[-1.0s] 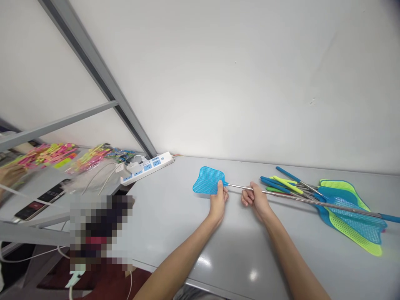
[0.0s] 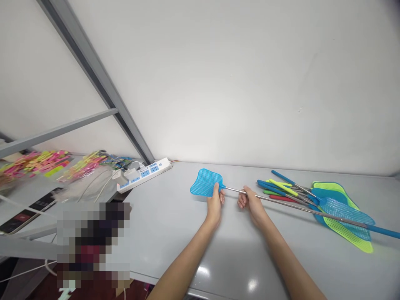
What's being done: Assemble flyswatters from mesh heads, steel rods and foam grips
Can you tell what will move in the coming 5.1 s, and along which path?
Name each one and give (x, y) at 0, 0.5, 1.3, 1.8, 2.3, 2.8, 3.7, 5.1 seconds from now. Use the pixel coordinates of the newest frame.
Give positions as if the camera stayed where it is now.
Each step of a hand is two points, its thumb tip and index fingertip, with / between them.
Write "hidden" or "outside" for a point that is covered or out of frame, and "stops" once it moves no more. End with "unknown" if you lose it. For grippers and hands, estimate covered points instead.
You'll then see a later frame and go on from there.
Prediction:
left hand: (217, 184)/(222, 193) (219, 184)/(224, 192) (219, 185)/(228, 188) (220, 183)/(227, 186) (219, 184)/(229, 189) (222, 188)/(235, 190) (228, 188)/(239, 212) (219, 185)/(231, 189)
right hand: (244, 185)/(246, 202) (245, 185)/(247, 202) (245, 186)/(247, 201) (245, 186)/(246, 202) (242, 187)/(243, 203) (243, 189)/(244, 205) (240, 188)/(230, 194) (256, 185)/(254, 199)

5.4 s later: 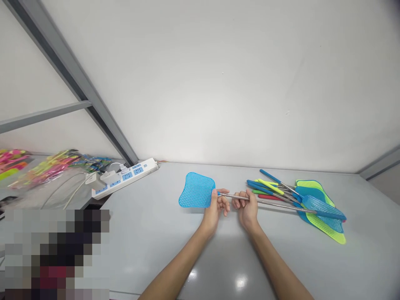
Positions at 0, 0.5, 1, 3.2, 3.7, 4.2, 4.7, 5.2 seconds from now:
blue mesh flyswatter with steel rod and blue grip: (199, 191) (201, 192) (199, 190) (200, 183) (200, 182) (193, 184) (186, 209) (182, 217)
right hand: (247, 190)/(246, 206) (250, 187)/(246, 203) (248, 188)/(244, 204) (246, 187)/(243, 201) (246, 188)/(243, 201) (242, 188)/(240, 205) (245, 185)/(239, 197) (266, 182)/(265, 198)

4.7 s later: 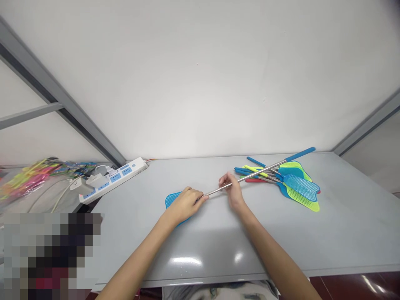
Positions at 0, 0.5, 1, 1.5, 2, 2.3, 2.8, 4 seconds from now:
blue mesh flyswatter with steel rod and blue grip: (174, 200) (172, 208) (170, 212) (188, 233) (182, 204) (178, 199) (192, 196) (192, 199)
left hand: (208, 198)/(201, 207) (205, 203)/(199, 212) (206, 204)/(198, 215) (215, 201)/(209, 213) (213, 199)/(211, 203) (208, 197)/(206, 197) (188, 185)/(189, 183) (193, 189)/(195, 188)
right hand: (229, 172)/(225, 183) (248, 167)/(248, 182) (247, 169)/(244, 185) (240, 172)/(239, 188) (252, 168)/(250, 178) (257, 169)/(255, 179) (263, 171)/(261, 180) (264, 169)/(259, 179)

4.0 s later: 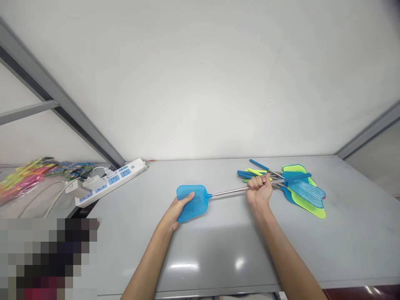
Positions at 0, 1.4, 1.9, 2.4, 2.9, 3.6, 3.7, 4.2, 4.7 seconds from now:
blue mesh flyswatter with steel rod and blue grip: (194, 203) (195, 204) (199, 206) (198, 207) (197, 207) (197, 208) (198, 207) (204, 208) (198, 207)
left hand: (195, 193)/(198, 191) (194, 195)/(198, 192) (198, 196)/(201, 194) (197, 196)/(200, 195) (196, 197)/(199, 194) (196, 197)/(198, 196) (197, 197)/(200, 196) (200, 198)/(206, 196) (196, 197)/(200, 197)
right hand: (270, 173)/(265, 183) (260, 171)/(258, 179) (269, 172)/(271, 182) (265, 173)/(265, 185) (262, 174)/(261, 186) (260, 176)/(258, 188) (260, 176)/(259, 187) (273, 170)/(274, 177) (272, 174)/(274, 185)

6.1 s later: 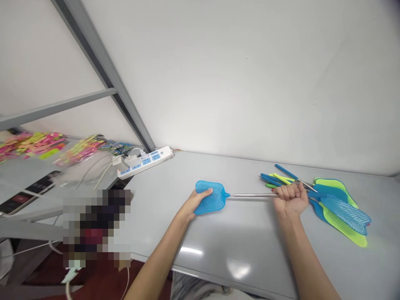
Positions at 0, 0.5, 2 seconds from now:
right hand: (300, 183)/(298, 197) (293, 180)/(294, 191) (293, 187)/(291, 199)

